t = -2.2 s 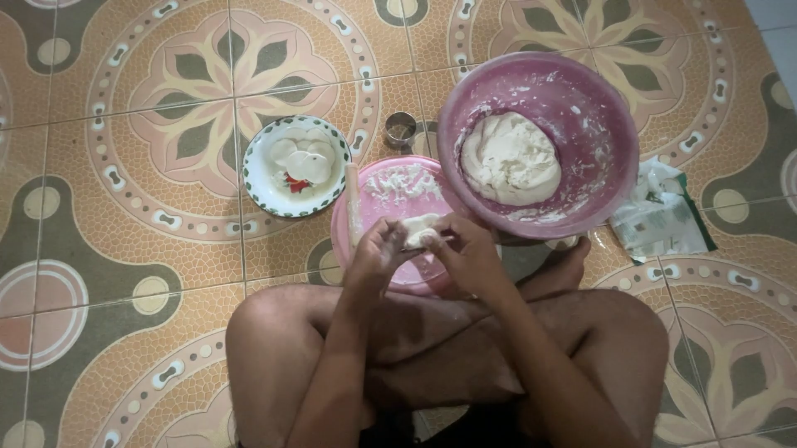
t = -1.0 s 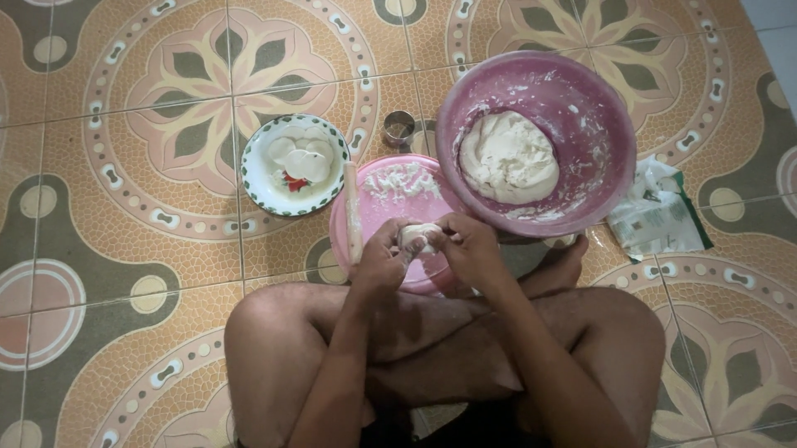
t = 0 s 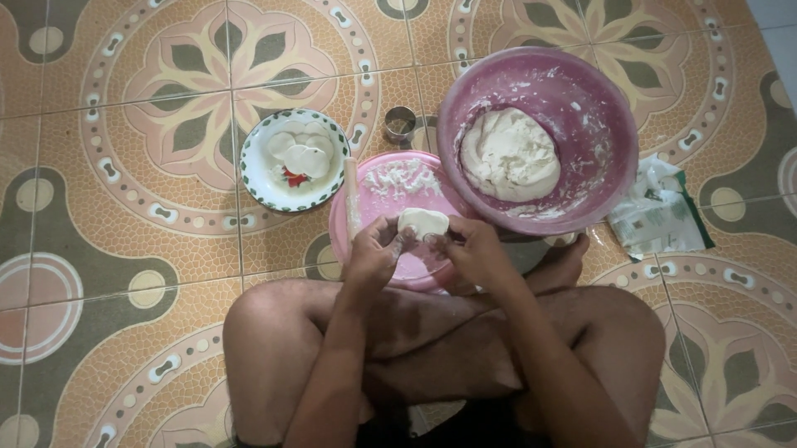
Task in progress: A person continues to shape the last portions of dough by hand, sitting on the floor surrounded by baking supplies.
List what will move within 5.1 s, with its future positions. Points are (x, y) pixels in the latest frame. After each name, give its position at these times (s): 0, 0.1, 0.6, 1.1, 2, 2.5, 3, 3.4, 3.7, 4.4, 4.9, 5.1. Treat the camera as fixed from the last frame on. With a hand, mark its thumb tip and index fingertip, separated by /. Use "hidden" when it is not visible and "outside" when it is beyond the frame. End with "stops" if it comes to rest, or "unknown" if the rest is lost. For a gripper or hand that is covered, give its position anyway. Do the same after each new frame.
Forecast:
left hand: (414, 228)/(410, 220) (419, 233)/(410, 222) (414, 231)/(407, 224) (406, 228)/(404, 221) (420, 238)/(420, 227) (397, 231)/(401, 230) (423, 235)/(421, 222) (420, 235)/(417, 226) (407, 230)/(415, 227) (418, 234)/(415, 232) stops
right hand: (430, 236)/(433, 240) (432, 241)/(437, 241) (417, 239)/(423, 237) (428, 241)/(426, 227) (428, 241)/(426, 233) (418, 274)/(423, 192) (438, 222)/(435, 225) (450, 205)/(427, 218) (424, 244)/(424, 221) (427, 234)/(426, 232) stops

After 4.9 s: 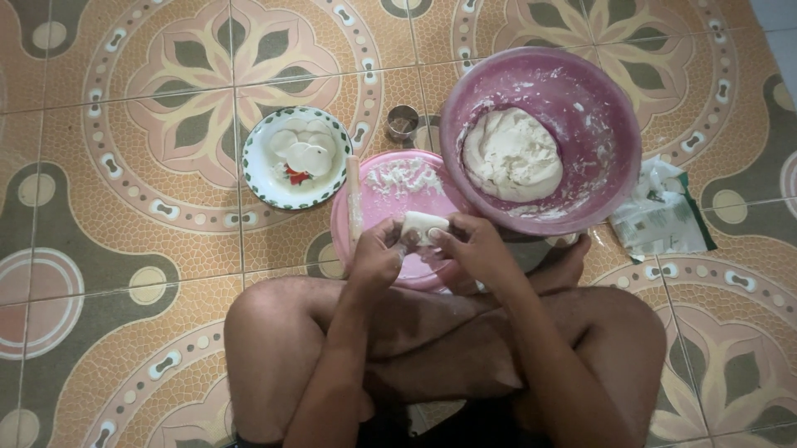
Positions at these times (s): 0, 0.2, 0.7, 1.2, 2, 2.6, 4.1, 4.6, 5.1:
left hand: (418, 231)/(416, 228) (421, 231)/(421, 232) (417, 223)/(414, 215) (434, 238)/(424, 225) (427, 235)/(425, 236) (427, 232)/(427, 230) (417, 233)/(412, 226) (428, 239)/(414, 219) (429, 231)/(420, 215)
right hand: (434, 233)/(434, 231) (435, 234)/(432, 230) (436, 231)/(433, 232) (436, 222)/(435, 234) (432, 227)/(435, 235) (440, 225)/(437, 232) (429, 249)/(430, 250) (432, 230)/(439, 219) (435, 227)/(438, 229)

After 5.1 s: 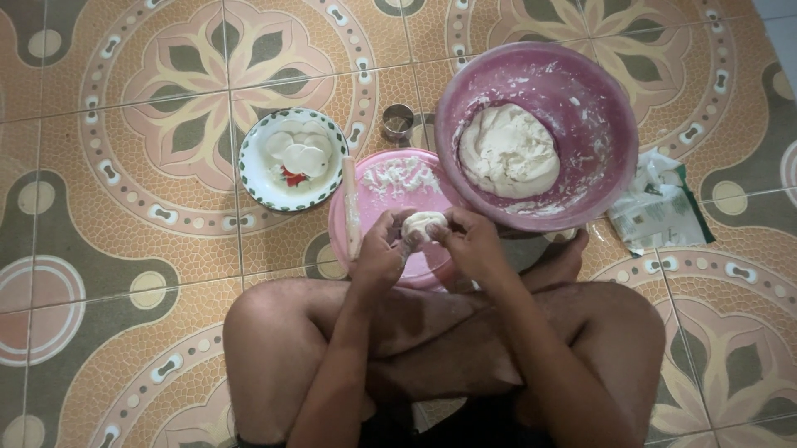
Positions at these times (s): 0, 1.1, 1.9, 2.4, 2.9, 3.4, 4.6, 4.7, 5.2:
small piece of white dough: (425, 225) (424, 231) (419, 226) (418, 234) (427, 247) (422, 212) (430, 164) stops
left hand: (424, 230)/(415, 214) (423, 240)/(414, 226) (416, 232)/(409, 220) (415, 243)/(404, 230) (421, 248)/(414, 241) (416, 204)/(412, 203) (421, 168)/(421, 167) (423, 165)/(423, 163) (427, 170)/(424, 160)
right hand: (430, 226)/(434, 228) (429, 232)/(430, 232) (423, 241)/(431, 245) (424, 240)/(430, 247) (436, 254)/(436, 249) (427, 206)/(429, 210) (429, 164)/(425, 146) (433, 159)/(428, 153) (442, 153)/(435, 154)

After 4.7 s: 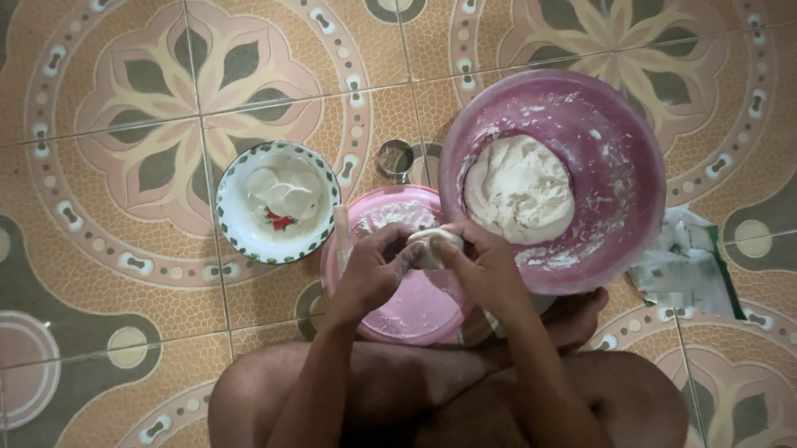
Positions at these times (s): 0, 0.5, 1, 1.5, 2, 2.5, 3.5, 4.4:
small piece of white dough: (433, 245) (437, 243) (432, 236) (431, 238) (414, 241) (420, 240) stops
left hand: (426, 246)/(426, 240) (431, 255)/(427, 237) (432, 257)/(419, 235) (431, 259)/(426, 235) (402, 242)/(413, 222) (420, 247)/(420, 220) (428, 254)/(421, 237) (423, 246)/(421, 235)
right hand: (438, 242)/(432, 232) (449, 236)/(440, 232) (448, 245)/(445, 241) (431, 248)/(445, 208) (430, 252)/(426, 231) (425, 259)/(421, 232) (427, 254)/(426, 238) (431, 258)/(429, 230)

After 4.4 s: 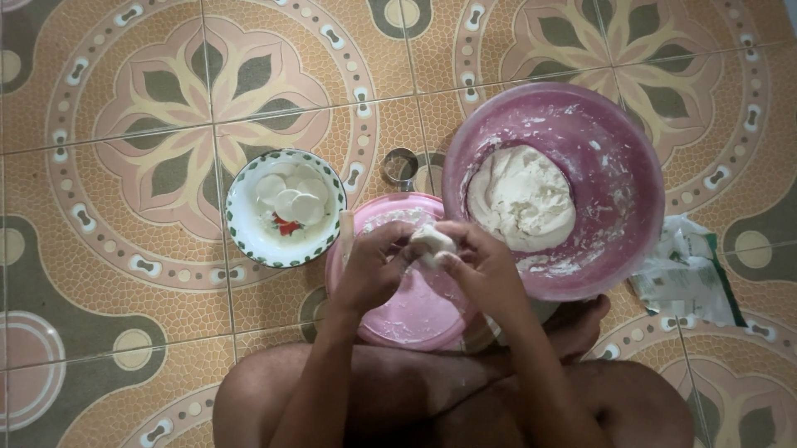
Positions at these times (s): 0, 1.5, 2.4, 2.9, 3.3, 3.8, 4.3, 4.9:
small piece of white dough: (431, 243) (444, 242) (438, 236) (443, 231) (439, 236) (445, 239) (440, 238) (438, 242)
left hand: (428, 248)/(426, 237) (442, 260)/(437, 252) (430, 245)/(430, 240) (432, 248)/(429, 246) (438, 255)/(430, 252) (444, 255)/(438, 249) (434, 249)/(432, 246) (443, 264)/(437, 254)
right hand: (436, 260)/(434, 232) (444, 249)/(450, 249) (445, 260)/(451, 257) (459, 246)/(463, 255) (444, 245)/(455, 258) (451, 246)/(450, 243) (436, 260)/(440, 246) (457, 243)/(458, 244)

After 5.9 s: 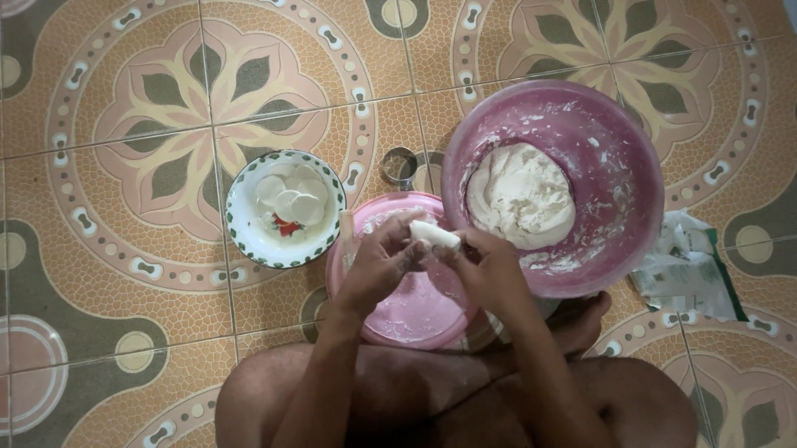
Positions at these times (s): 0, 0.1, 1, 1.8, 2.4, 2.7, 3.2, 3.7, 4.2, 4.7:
left hand: (428, 241)/(426, 214) (426, 241)/(426, 229) (425, 244)/(422, 237) (437, 248)/(433, 243) (441, 254)/(437, 250) (436, 252)/(432, 254) (404, 242)/(417, 227) (420, 238)/(425, 224) (429, 243)/(427, 237) (421, 239)/(422, 239)
right hand: (438, 252)/(442, 246) (444, 251)/(441, 241) (432, 262)/(432, 244) (442, 246)/(440, 241) (448, 245)/(444, 230) (442, 249)/(439, 238) (436, 260)/(435, 239) (428, 262)/(439, 232) (433, 266)/(433, 229) (434, 260)/(437, 251)

